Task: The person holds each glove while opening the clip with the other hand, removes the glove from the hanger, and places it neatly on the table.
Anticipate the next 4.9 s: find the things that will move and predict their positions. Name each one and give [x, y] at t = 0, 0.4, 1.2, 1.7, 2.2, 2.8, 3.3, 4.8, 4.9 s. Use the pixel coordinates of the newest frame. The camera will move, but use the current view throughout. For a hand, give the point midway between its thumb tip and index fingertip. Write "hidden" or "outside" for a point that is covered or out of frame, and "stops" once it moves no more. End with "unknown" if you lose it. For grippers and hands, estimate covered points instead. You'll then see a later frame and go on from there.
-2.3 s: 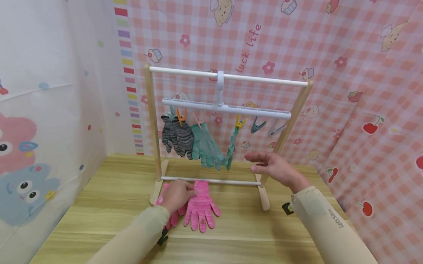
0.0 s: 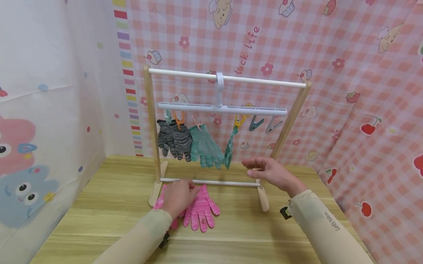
green knit glove: [229, 148] [229, 148] [229, 148] [230, 144] [229, 142] [228, 150] [228, 157] stops
yellow clothes clip: [239, 121] [239, 121] [239, 121] [239, 121] [239, 121] [239, 121] [239, 121] [231, 128] [231, 128]
left hand: [197, 187] [212, 178] [229, 147] [231, 143] [229, 140] [225, 145] [226, 150] stops
right hand: [243, 166] [242, 163] [242, 149] [241, 145] [239, 144] [240, 137] [237, 130] [228, 124] [228, 124]

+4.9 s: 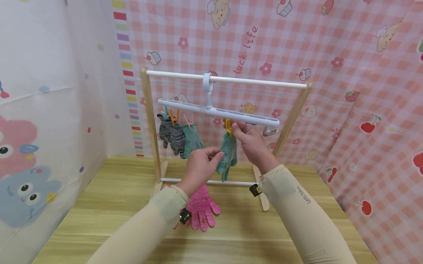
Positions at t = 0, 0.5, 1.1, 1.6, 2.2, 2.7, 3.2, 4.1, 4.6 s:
green knit glove: [228, 155] [228, 156] [226, 159] [228, 170] [227, 179] [229, 184] [235, 197] [236, 213] [235, 210]
left hand: [223, 151] [223, 148] [223, 152] [225, 163] [224, 171] [225, 177] [232, 186] [229, 196] [225, 192]
right hand: [227, 123] [227, 123] [228, 123] [228, 123] [229, 122] [230, 124] [229, 131] [228, 144] [231, 148]

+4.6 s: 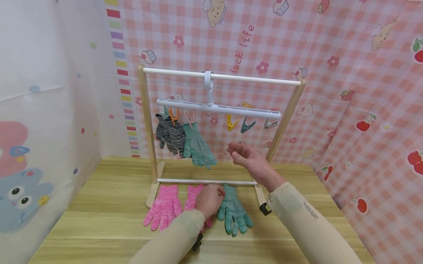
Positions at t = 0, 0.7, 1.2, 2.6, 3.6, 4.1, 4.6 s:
left hand: [223, 192] [223, 198] [222, 199] [216, 199] [182, 180] [175, 172] [179, 163]
right hand: [228, 148] [227, 150] [226, 150] [226, 152] [224, 151] [213, 144] [193, 125]

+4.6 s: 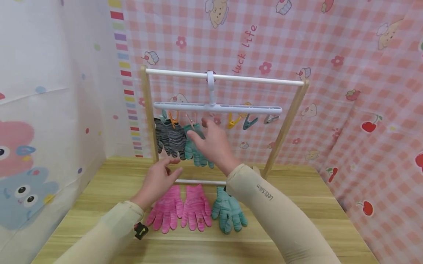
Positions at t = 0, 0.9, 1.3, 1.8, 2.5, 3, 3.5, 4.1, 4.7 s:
green knit glove: [196, 150] [192, 152] [194, 156] [193, 158] [189, 161] [191, 164] [190, 169] [187, 172] [198, 184]
left hand: [182, 163] [183, 147] [188, 152] [187, 148] [188, 157] [189, 160] [187, 162] [183, 168] [194, 178]
right hand: [195, 126] [183, 124] [187, 124] [189, 125] [192, 124] [188, 125] [191, 129] [217, 149] [253, 170]

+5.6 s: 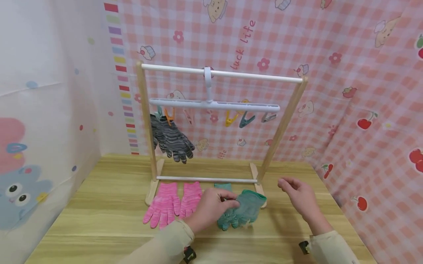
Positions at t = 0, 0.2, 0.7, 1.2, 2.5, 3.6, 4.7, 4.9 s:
green knit glove: [243, 208] [261, 214] [270, 229] [276, 233] [259, 225] [249, 206] [243, 213] [243, 213]
left hand: [238, 198] [251, 204] [255, 213] [269, 235] [252, 225] [245, 205] [213, 198] [190, 184]
right hand: [275, 177] [278, 177] [281, 179] [276, 179] [272, 182] [271, 183] [255, 178] [246, 173]

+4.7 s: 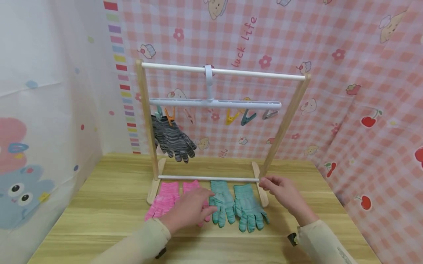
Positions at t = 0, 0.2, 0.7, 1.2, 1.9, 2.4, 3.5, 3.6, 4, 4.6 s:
gray striped glove: [178, 142] [178, 142] [178, 142] [178, 142] [180, 144] [180, 148] [178, 150] [179, 152] [180, 165] [170, 174]
white clip hanger: [213, 103] [213, 103] [213, 103] [213, 103] [213, 103] [214, 103] [215, 101] [216, 100] [215, 98] [229, 102]
orange clothes clip: [171, 116] [171, 116] [171, 116] [171, 116] [173, 112] [171, 112] [174, 113] [176, 113] [177, 113] [190, 113]
left hand: [214, 197] [191, 183] [160, 152] [167, 140] [169, 134] [178, 137] [174, 141] [176, 143] [178, 156] [168, 165]
right hand: [257, 177] [247, 172] [208, 149] [180, 122] [174, 113] [172, 112] [176, 118] [178, 119] [177, 120] [185, 119]

